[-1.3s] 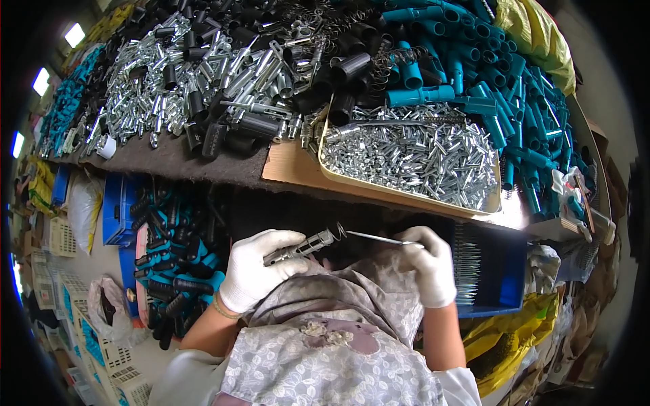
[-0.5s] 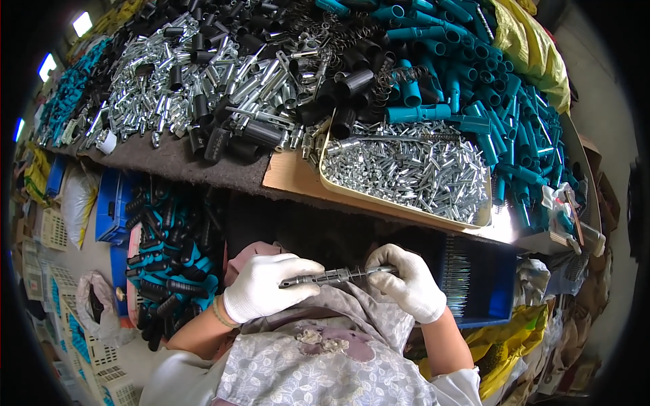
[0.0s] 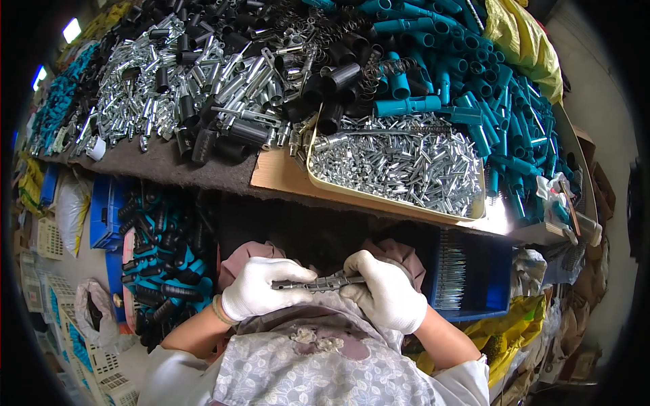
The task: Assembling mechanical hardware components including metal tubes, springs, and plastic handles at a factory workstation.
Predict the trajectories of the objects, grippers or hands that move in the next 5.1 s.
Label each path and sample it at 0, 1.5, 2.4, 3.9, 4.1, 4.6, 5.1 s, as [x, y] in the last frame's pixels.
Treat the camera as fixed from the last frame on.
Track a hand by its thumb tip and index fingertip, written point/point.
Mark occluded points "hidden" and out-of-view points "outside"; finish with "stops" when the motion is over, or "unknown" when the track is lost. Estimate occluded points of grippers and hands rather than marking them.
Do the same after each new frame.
slotted metal tube assembly: [321, 284] [305, 264] [323, 265] hidden hidden [345, 272] hidden
teal plastic sleeve: hidden hidden [525, 214] [332, 299] [325, 296] [347, 272] [328, 271]
left hand: [309, 301]/[311, 278] [300, 277]/[298, 259] [318, 281]/[316, 259] [340, 322]/[349, 280] [343, 312]/[350, 277] [336, 294]/[342, 256] [327, 286]/[330, 256]
right hand: [339, 292]/[348, 270] [518, 169]/[517, 166] [507, 217]/[512, 210] [345, 300]/[334, 267] [336, 298]/[327, 261] [420, 153]/[425, 152] [352, 262]/[349, 253]

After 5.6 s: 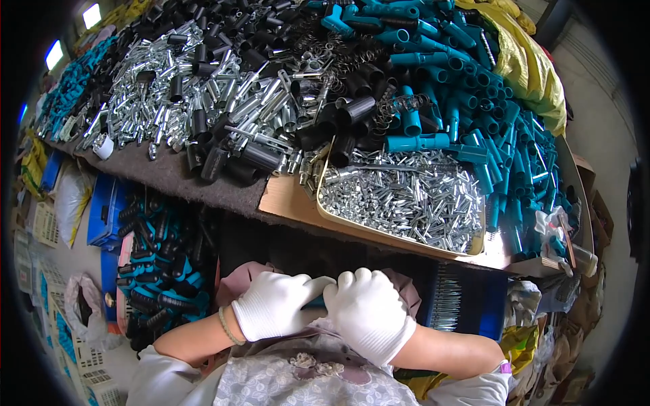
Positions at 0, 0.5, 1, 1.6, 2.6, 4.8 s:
slotted metal tube assembly: hidden hidden [325, 298] [308, 288] hidden [281, 309]
teal plastic sleeve: [317, 301] [326, 312] [329, 299] [312, 288] [312, 299] [312, 254]
left hand: [325, 312]/[327, 286] [316, 329]/[326, 300] [320, 317]/[318, 285] [305, 307]/[301, 272] [308, 310]/[322, 264] [297, 279]/[302, 250]
right hand: [341, 304]/[345, 295] [324, 325]/[330, 307] [371, 211]/[377, 206] [373, 213]/[377, 200] [323, 285]/[328, 280] [334, 269]/[335, 263]

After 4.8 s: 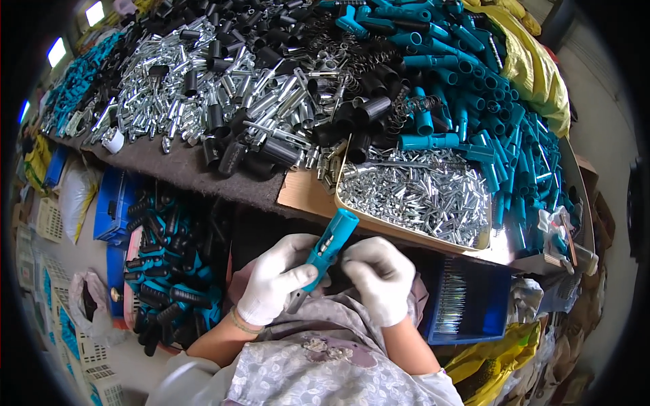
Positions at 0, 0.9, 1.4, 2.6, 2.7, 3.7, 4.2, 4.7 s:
slotted metal tube assembly: [299, 299] [276, 306] [243, 301] [272, 313] [276, 314] hidden hidden hidden
teal plastic sleeve: [329, 247] [297, 247] [239, 239] [314, 271] [319, 274] [346, 306] [347, 306] [343, 291]
black plastic sleeve: hidden hidden hidden [353, 242] [360, 247] [368, 305] [369, 301] [368, 284]
left hand: [315, 270]/[319, 243] [277, 266]/[299, 243] [221, 256]/[251, 234] [296, 284]/[311, 270] [303, 289]/[317, 275] [369, 326]/[370, 293] [373, 323]/[369, 287] [373, 304]/[362, 275]
right hand: [351, 260]/[351, 254] [286, 253]/[294, 235] [239, 222]/[248, 213] [379, 248]/[366, 218] [387, 256]/[373, 227] [454, 258]/[455, 251] [492, 227]/[497, 218] [409, 276]/[403, 274]

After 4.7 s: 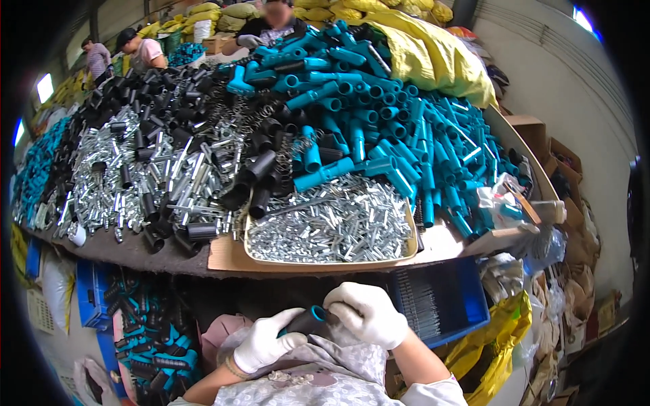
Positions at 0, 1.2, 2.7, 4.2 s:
teal plastic sleeve: [284, 332] hidden hidden [237, 315]
black plastic sleeve: [306, 321] [229, 288] [202, 274] [231, 288]
coil spring: [330, 318] [244, 274] [197, 261] [228, 255]
teal and black pistol handle: hidden hidden [365, 80] [284, 137]
left hand: [310, 338]/[303, 313] [235, 298]/[240, 277] [205, 270]/[217, 260] [226, 307]/[240, 280]
right hand: [333, 305]/[329, 304] [340, 28]/[350, 26] [359, 68]/[361, 60] [438, 227]/[444, 221]

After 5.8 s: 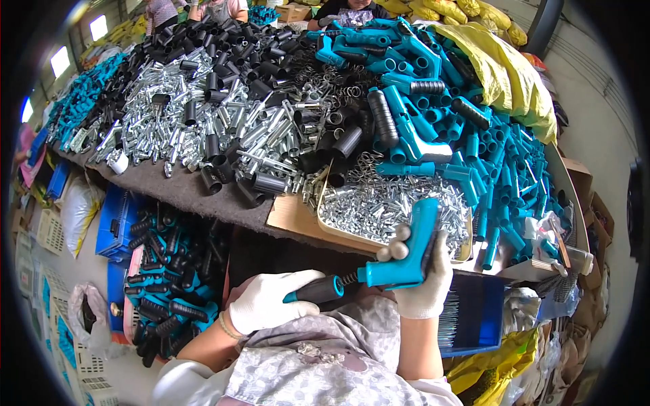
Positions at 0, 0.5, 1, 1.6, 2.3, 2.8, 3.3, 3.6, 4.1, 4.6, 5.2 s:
slotted metal tube assembly: hidden hidden hidden hidden hidden hidden hidden hidden [245, 281] [350, 254] [338, 266]
teal plastic sleeve: [291, 296] [303, 301] [279, 321] hidden hidden [301, 285] [307, 293] [295, 290] [325, 289] [354, 287] [347, 294]
black plastic sleeve: [320, 290] [328, 302] hidden hidden hidden [320, 275] [326, 287] [313, 285] [315, 313] [356, 314] [353, 318]
teal and black pistol handle: [411, 259] [376, 300] hidden hidden hidden [370, 257] [375, 276] [364, 276] [362, 323] [357, 332] [359, 336]
left hand: [319, 311]/[321, 275] [314, 320]/[323, 287] [302, 326]/[313, 307] [310, 322]/[317, 291] [305, 315]/[311, 295] [323, 299]/[318, 275] [326, 302]/[323, 279] [319, 296]/[317, 276] [297, 303]/[297, 300] [218, 199]/[213, 186] [171, 182]/[169, 173]
right hand: [449, 233]/[409, 223] [368, 318]/[356, 289] [353, 323]/[336, 310] [426, 262]/[401, 244] [412, 270]/[398, 248] [419, 275]/[411, 250] [396, 295]/[399, 272] [414, 297]/[397, 274] [343, 292]/[354, 293] [347, 307]/[340, 289] [341, 297]/[333, 271]

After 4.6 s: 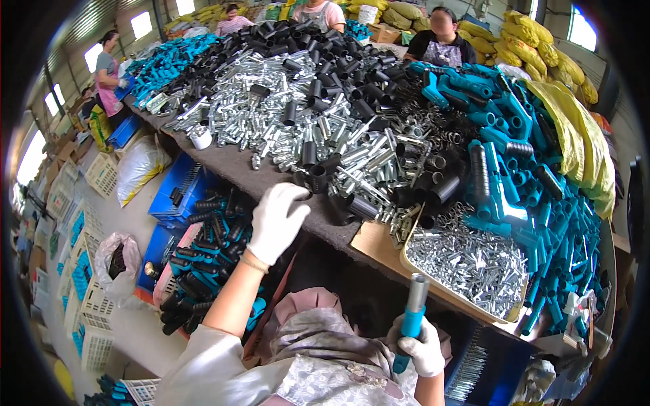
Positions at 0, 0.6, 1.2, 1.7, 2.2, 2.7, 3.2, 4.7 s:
slotted metal tube assembly: [417, 292] [405, 302] [373, 295] [372, 312] [374, 314] [373, 319] [382, 322] hidden
teal plastic sleeve: [411, 323] [405, 328] [386, 313] hidden hidden hidden hidden hidden
teal and black pistol handle: [400, 364] [403, 369] [441, 347] [428, 342] [446, 357] [447, 355] [448, 358] hidden
short metal nozzle: hidden [253, 172] [353, 267] [364, 286] [356, 295] [352, 301] hidden hidden
left hand: [305, 208]/[303, 194] [255, 176]/[253, 166] [363, 280]/[360, 263] [360, 312]/[379, 277] [356, 309]/[363, 292] [359, 310]/[362, 302] [364, 316]/[371, 308] [368, 333]/[370, 322]
right hand: [401, 340]/[397, 322] [401, 330]/[397, 304] [374, 319]/[387, 288] [377, 329]/[372, 314] [375, 331]/[382, 317] [371, 332]/[378, 315] [384, 334]/[391, 318] [375, 290]/[370, 294]

